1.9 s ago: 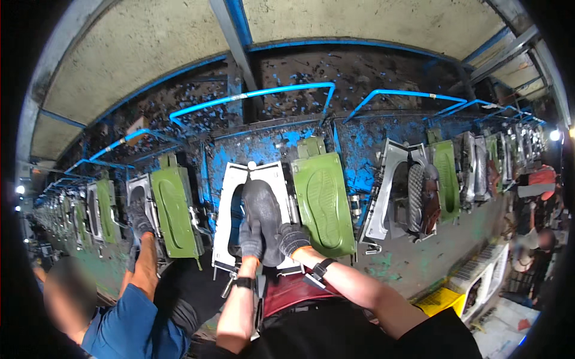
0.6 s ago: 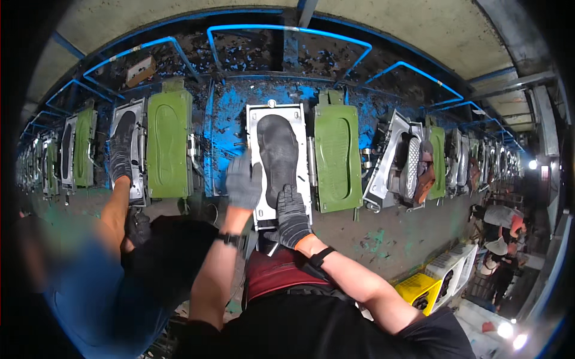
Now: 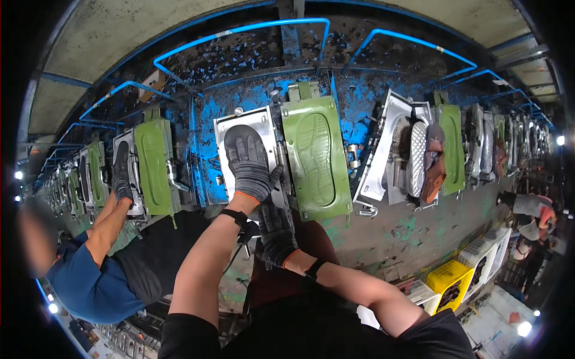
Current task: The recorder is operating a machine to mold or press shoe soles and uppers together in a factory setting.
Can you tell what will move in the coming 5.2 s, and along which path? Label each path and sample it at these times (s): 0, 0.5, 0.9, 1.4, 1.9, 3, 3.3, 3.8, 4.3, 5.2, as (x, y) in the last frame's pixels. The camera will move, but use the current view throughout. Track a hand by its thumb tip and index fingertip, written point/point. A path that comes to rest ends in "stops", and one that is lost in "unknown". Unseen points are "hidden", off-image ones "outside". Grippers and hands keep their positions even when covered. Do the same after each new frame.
brown sandal upper with black insole: (433, 164) (433, 164) (433, 164) (433, 164) (435, 162) (399, 178) (411, 178) (417, 154) (411, 152) (426, 155)
hinged silver mold frame: (378, 151) (378, 151) (378, 151) (378, 151) (378, 151) (378, 151) (378, 151) (378, 151) (372, 145) (426, 155)
left hand: (276, 166)/(256, 140) (276, 157)/(257, 137) (207, 190)/(221, 188) (302, 191)/(296, 179) (437, 206)/(438, 198) (387, 175)/(380, 171) (391, 163)/(387, 160) (404, 148)/(392, 144) (394, 180)/(386, 167) (425, 146)/(416, 130)
right hand: (259, 245)/(262, 211) (271, 244)/(271, 237) (275, 255)/(262, 238) (325, 224)/(330, 218) (429, 188)/(430, 184) (399, 209)/(396, 201) (408, 171)/(410, 170) (420, 168)/(423, 169) (394, 160)/(388, 157) (404, 219)/(416, 184)

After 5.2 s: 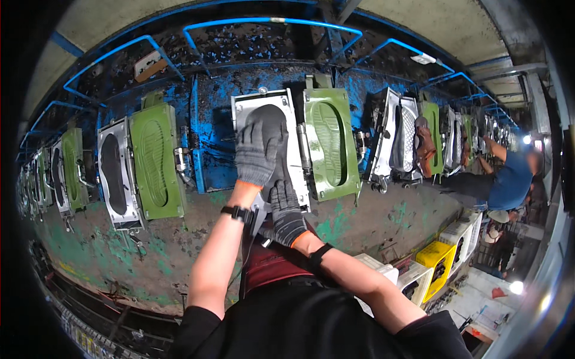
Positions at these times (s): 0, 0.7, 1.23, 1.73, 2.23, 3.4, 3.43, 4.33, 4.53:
brown sandal upper with black insole: (271, 153) (277, 152) (284, 148) stops
brown sandal upper with black insole: (424, 147) (424, 147) (424, 147) (424, 147) (424, 147) (430, 112) (427, 109) (404, 148) (404, 132)
quilt-patterned metal shoe last: (407, 139) (407, 139) (407, 139) (407, 139) (407, 139) (392, 147) (393, 149) hidden hidden
left hand: (274, 142)/(261, 123) (295, 152)/(279, 121) (242, 116)/(233, 112) (244, 165)/(238, 164) (295, 169)/(284, 148) (401, 146)/(390, 136) (402, 149)/(392, 137) (390, 140)/(381, 134) (391, 125)/(381, 119)
right hand: (263, 226)/(276, 187) (274, 241)/(274, 226) (291, 236)/(286, 223) (296, 226)/(295, 217) (304, 234)/(297, 228) (425, 128)/(423, 134) (422, 126)/(420, 131) (408, 146)/(408, 146) (408, 141)/(407, 141)

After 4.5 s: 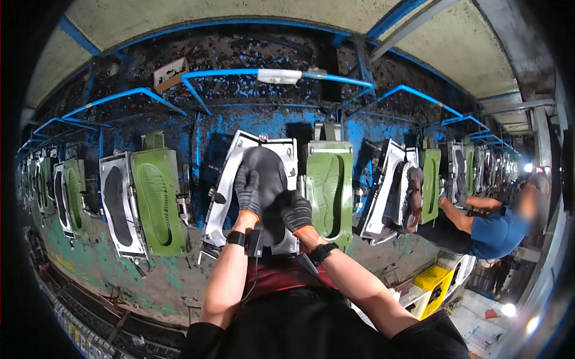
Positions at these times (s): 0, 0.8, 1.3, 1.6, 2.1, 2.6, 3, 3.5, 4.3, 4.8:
brown sandal upper with black insole: (268, 190) (260, 205) (270, 207) (264, 206) (266, 201) (272, 205) (268, 200) (268, 201) stops
hinged silver mold frame: (222, 188) (215, 202) (246, 206) (241, 205) stops
left hand: (254, 178)/(248, 168) (229, 242)/(211, 226) (261, 252)/(246, 228) (260, 233)/(261, 221) (255, 230)/(255, 228) (267, 196)/(260, 183) (293, 196)/(280, 169) (290, 202)/(278, 175) (219, 181)/(210, 170) (246, 211)/(238, 202)
right hand: (278, 201)/(281, 199) (246, 203)/(240, 195) (271, 224)/(264, 202) (276, 236)/(270, 221) (276, 226)/(272, 221) (263, 259)/(262, 253) (270, 272)/(277, 247) (265, 279)/(268, 260) (292, 279)/(291, 271) (379, 227)/(372, 229)

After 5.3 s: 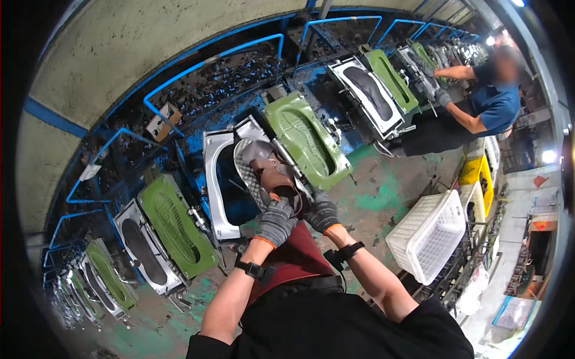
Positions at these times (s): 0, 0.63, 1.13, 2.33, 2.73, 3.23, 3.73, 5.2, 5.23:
brown sandal upper with black insole: (274, 175) (279, 128) (260, 201) (262, 165) (265, 170) (268, 172) (269, 174) (263, 173) (262, 174)
hinged silver mold frame: (214, 187) (214, 187) (214, 187) (214, 187) (222, 192) (245, 187) (252, 189) (242, 189) (242, 189)
quilt-patterned metal shoe last: (249, 171) (258, 184) hidden hidden hidden hidden hidden hidden hidden
left hand: (292, 221)/(289, 206) (258, 177)/(250, 168) (253, 203)/(250, 201) (275, 208)/(264, 199) (259, 252)/(226, 232) (291, 231)/(259, 225) (290, 231)/(274, 224) (269, 156)/(254, 144) (271, 155)/(255, 142)
right hand: (300, 205)/(307, 189) (287, 151)/(292, 150) (278, 240)/(271, 244) (250, 188)/(246, 187) (255, 180)/(247, 178) (268, 184)/(254, 170) (273, 190)/(256, 176) (296, 235)/(292, 208) (298, 236)/(292, 213)

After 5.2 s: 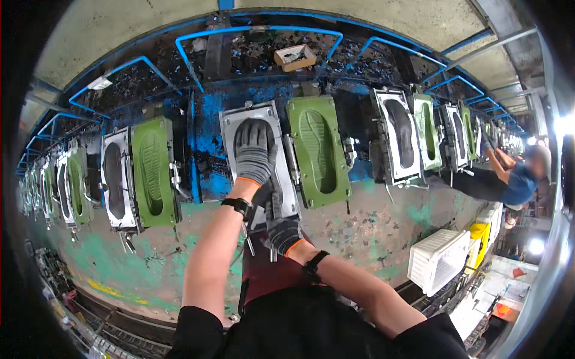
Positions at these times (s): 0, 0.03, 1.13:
left hand: (272, 147)/(262, 129) (274, 147)/(264, 128) (279, 161)/(264, 136)
right hand: (262, 236)/(271, 209) (263, 238)/(269, 213) (266, 252)/(269, 234)

